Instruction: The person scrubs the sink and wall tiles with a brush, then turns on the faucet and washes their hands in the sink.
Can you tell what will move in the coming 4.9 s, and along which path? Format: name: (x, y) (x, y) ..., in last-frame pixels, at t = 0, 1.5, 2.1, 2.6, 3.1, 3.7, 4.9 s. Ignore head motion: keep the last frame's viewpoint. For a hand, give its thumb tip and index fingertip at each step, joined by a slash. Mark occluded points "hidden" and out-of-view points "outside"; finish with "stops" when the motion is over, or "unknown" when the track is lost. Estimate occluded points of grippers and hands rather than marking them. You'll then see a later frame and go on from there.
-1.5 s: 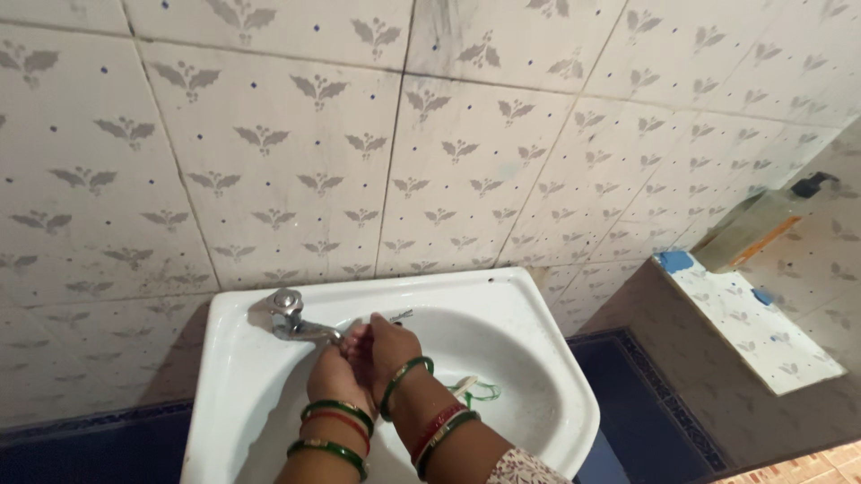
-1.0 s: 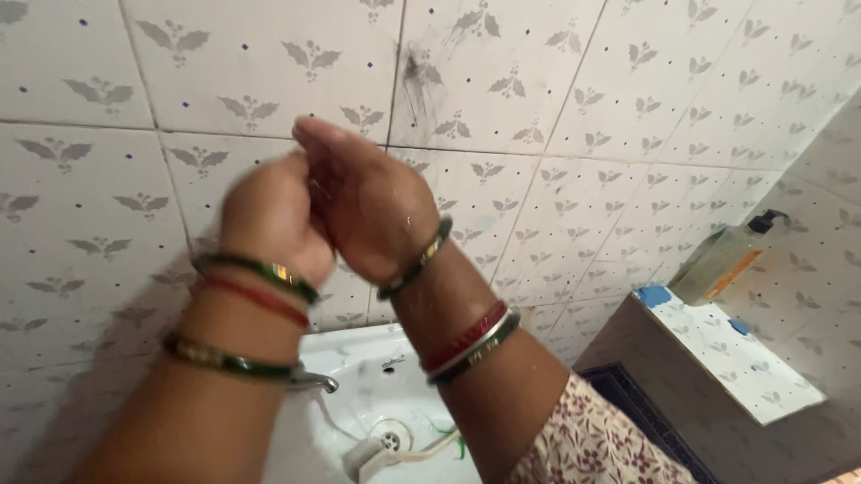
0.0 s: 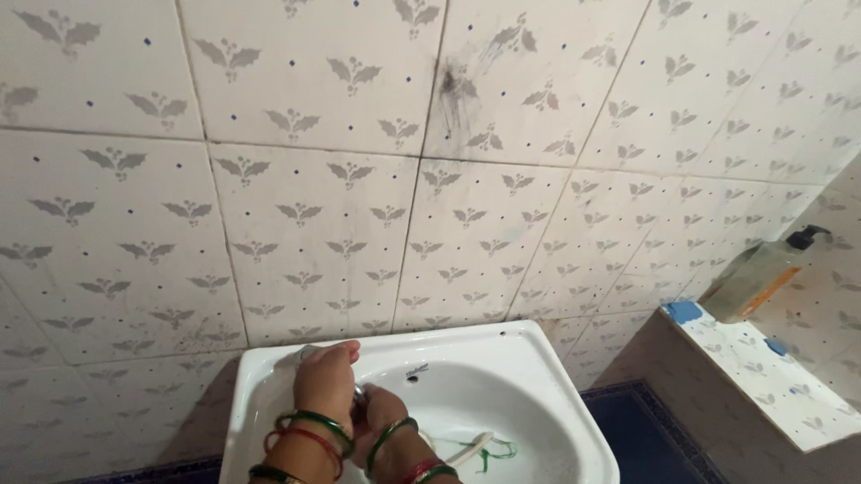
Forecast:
left hand: (348, 350)/(358, 347) (376, 410)/(386, 410) (361, 281)/(366, 285) (339, 384)/(352, 395) (358, 399)/(371, 400) (370, 391)/(384, 392) (361, 403)/(375, 395)
right hand: (364, 387)/(350, 391) (401, 409)/(385, 412) (389, 296)/(384, 298) (384, 387)/(373, 395) (388, 390)/(377, 400) (392, 392)/(381, 406) (390, 394)/(369, 398)

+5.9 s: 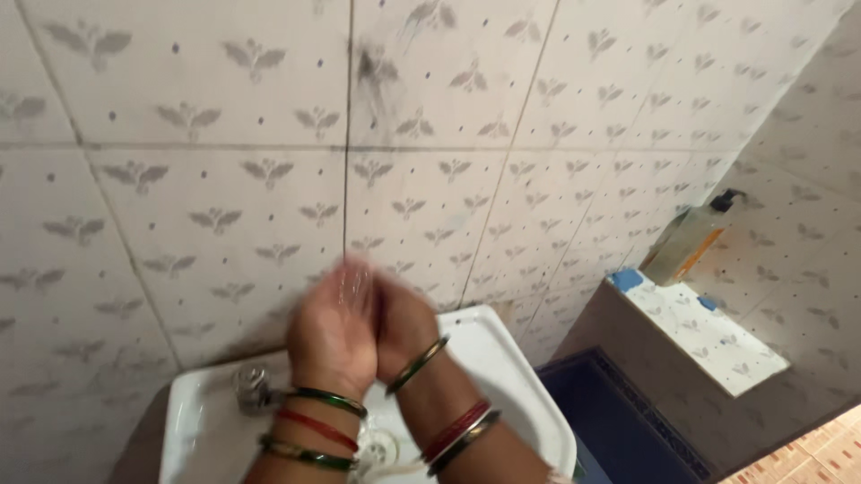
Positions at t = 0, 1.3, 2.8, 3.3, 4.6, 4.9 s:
chrome faucet knob: (252, 380) (252, 380) (252, 380) (252, 380) (225, 386) (228, 390)
left hand: (336, 288)/(348, 279) (343, 375)/(352, 370) (346, 321)/(369, 310) (325, 341)/(319, 340) (257, 385)/(259, 382) (259, 394)/(269, 391)
right hand: (373, 294)/(358, 294) (367, 368)/(351, 371) (374, 311)/(360, 313) (331, 395)/(318, 396) (312, 381)/(310, 399) (311, 384)/(306, 401)

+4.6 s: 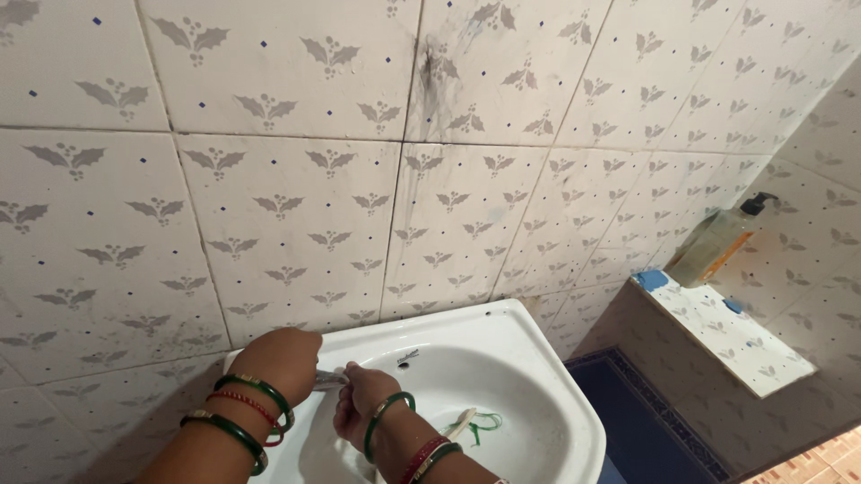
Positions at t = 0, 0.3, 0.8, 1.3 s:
left hand: (305, 362)/(305, 361) (307, 371)/(315, 369) (320, 349)/(308, 351) (323, 349)/(310, 352)
right hand: (350, 363)/(350, 379) (349, 366)/(346, 382) (334, 376)/(332, 386) (334, 382)/(335, 385)

